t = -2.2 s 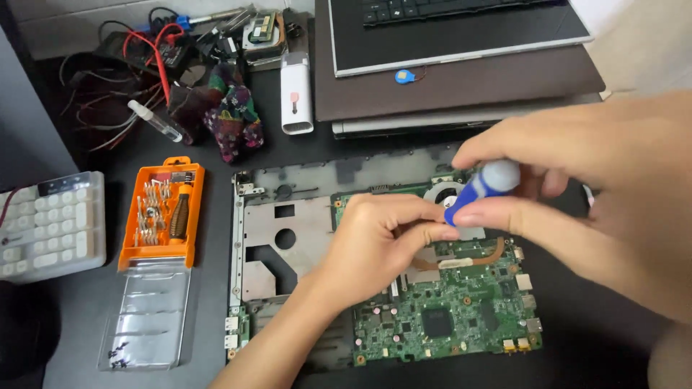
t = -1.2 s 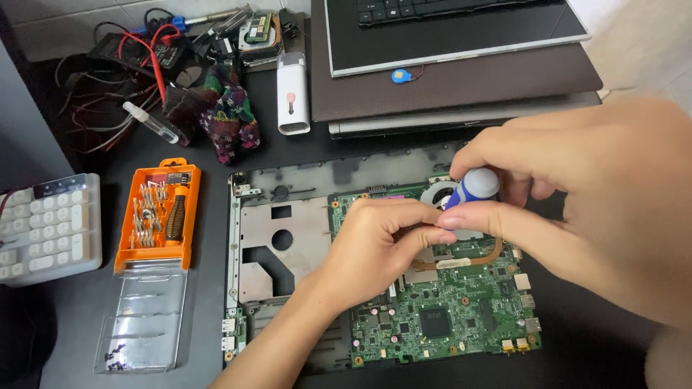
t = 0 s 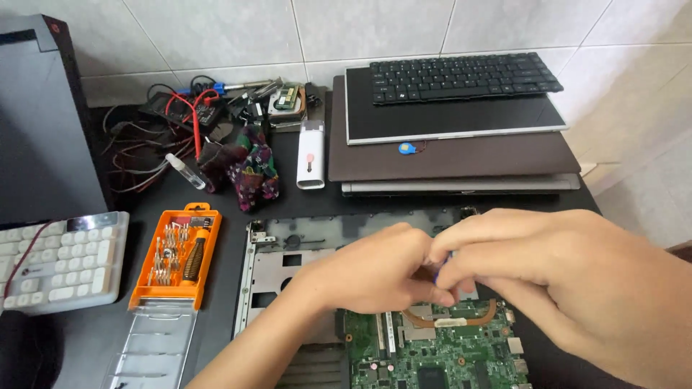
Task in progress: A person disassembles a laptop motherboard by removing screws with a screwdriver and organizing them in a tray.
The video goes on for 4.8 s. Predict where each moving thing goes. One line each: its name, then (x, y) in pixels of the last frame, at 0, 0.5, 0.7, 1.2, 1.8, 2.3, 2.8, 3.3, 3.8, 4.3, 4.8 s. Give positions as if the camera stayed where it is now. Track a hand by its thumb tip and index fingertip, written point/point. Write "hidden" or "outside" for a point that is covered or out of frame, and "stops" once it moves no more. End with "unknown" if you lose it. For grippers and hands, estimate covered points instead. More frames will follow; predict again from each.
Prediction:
blue and grey screwdriver: (443, 265) (482, 259) (472, 259) (455, 262) (473, 256) (455, 276) (457, 265) (459, 265) (474, 261) (456, 266) (466, 265)
left hand: (451, 303)/(453, 299) (468, 308)/(439, 297) (462, 313)/(432, 295) (443, 299)/(414, 290) (453, 303)/(435, 295) (450, 306)/(448, 301) (455, 308)/(414, 286) (444, 296)/(458, 296) (459, 306)/(441, 296) (448, 299)/(449, 299) (458, 314)/(422, 294)
right hand: (480, 264)/(450, 306) (451, 266)/(454, 243) (457, 266)/(438, 229) (441, 307)/(423, 238) (449, 275)/(454, 242) (467, 269)/(424, 263) (458, 325)/(425, 228) (474, 257)/(425, 246) (471, 269)/(441, 236) (486, 257)/(428, 238) (463, 283)/(434, 243)

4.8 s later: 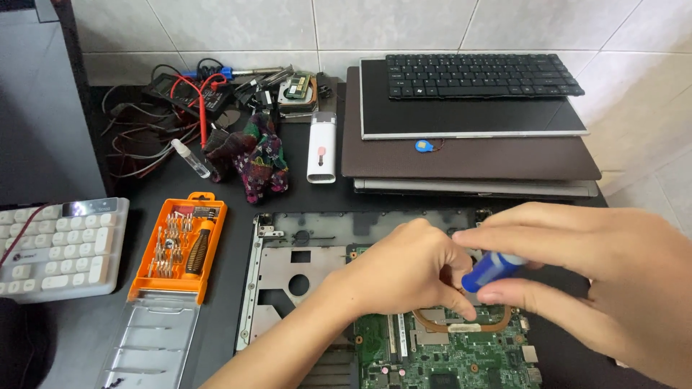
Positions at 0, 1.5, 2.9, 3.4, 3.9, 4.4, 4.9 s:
blue and grey screwdriver: (489, 270) (497, 265) (454, 109) (457, 110) (421, 95) (385, 86) (369, 78)
left hand: (475, 319)/(439, 297) (472, 314)/(443, 298) (427, 222)/(397, 218) (432, 225)/(395, 219) (417, 212)/(381, 207) (410, 195)/(384, 197) (398, 188)/(372, 191)
right hand: (487, 289)/(457, 245) (492, 280)/(466, 243) (495, 298)/(468, 309) (474, 310)/(461, 314) (463, 310)/(463, 309) (474, 130)/(486, 139) (479, 119)/(472, 123)

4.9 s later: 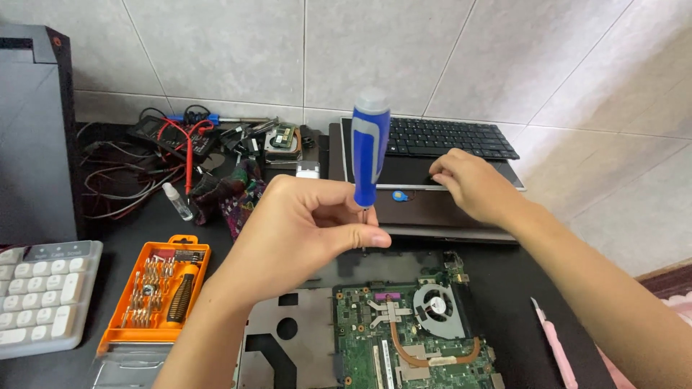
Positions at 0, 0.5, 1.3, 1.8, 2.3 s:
blue and grey screwdriver: (369, 151) (396, 171) (542, 300) (526, 302) (533, 307)
left hand: (391, 240)/(370, 242) (417, 250)/(418, 243) (512, 336)/(508, 346) (500, 338)/(477, 352) (504, 337)/(476, 348)
right hand: (439, 176)/(433, 178) (538, 173)/(529, 168) (539, 301)/(534, 291) (517, 297)/(594, 334) (516, 300)/(612, 324)

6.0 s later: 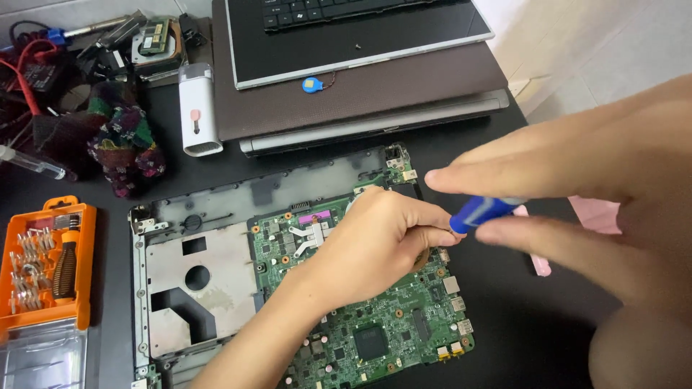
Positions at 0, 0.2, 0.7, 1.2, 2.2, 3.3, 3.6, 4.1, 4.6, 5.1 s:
blue and grey screwdriver: (481, 212) (484, 216) (486, 201) (485, 209) (487, 206) (485, 205) (479, 194) (482, 182) (416, 108) (326, 37)
left hand: (453, 234)/(440, 257) (456, 239)/(461, 249) (470, 246)/(435, 246) (455, 238)/(448, 253) (470, 251)/(439, 248) (469, 247)/(439, 247) (471, 247)/(432, 245) (472, 243)/(430, 245) (450, 201)/(411, 205) (399, 143)/(373, 160)

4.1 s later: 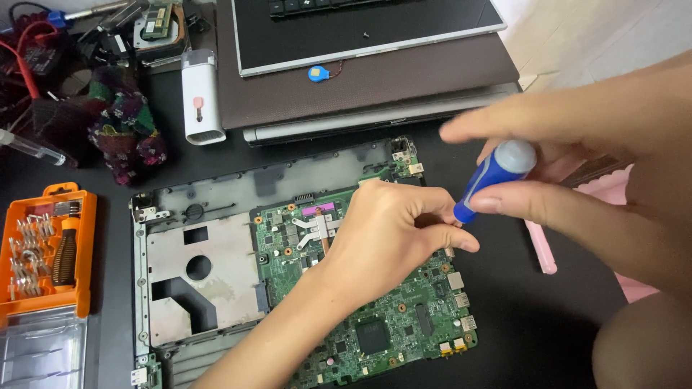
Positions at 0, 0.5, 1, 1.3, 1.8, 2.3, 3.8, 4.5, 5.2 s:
blue and grey screwdriver: (493, 179) (428, 102) (339, 25) outside outside outside (389, 126) (409, 110) (411, 108)
left hand: (481, 241)/(438, 242) (461, 198)/(421, 201) (412, 137)/(385, 153) (344, 92)/(321, 107) (258, 52)/(219, 61) (238, 48)/(209, 69) (398, 172)/(379, 188) (398, 161)/(377, 181) (400, 158)/(381, 175)

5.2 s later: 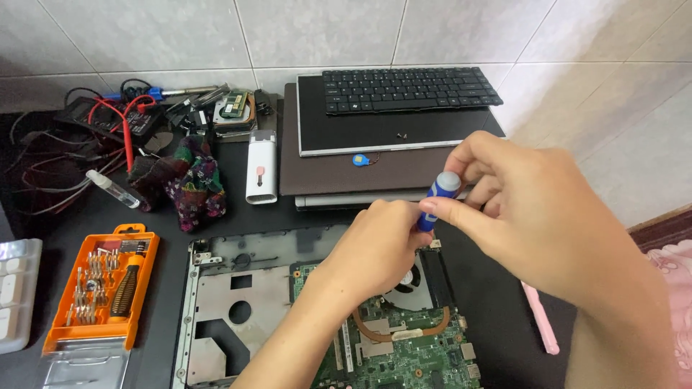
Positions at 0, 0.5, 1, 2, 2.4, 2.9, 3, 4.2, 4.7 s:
left hand: (424, 235)/(407, 247) (426, 240)/(405, 249) (422, 231)/(413, 241) (437, 232)/(413, 235) (444, 226)/(426, 230) (432, 209)/(449, 203) (436, 208)/(452, 198) (448, 226)/(426, 212) (436, 217)/(432, 217)
right hand: (434, 207)/(455, 193) (427, 207)/(446, 202) (457, 191)/(419, 184) (454, 184)/(415, 159) (433, 203)/(418, 152) (452, 183)/(419, 165) (457, 183)/(423, 163) (444, 207)/(420, 176) (442, 212)/(422, 167)

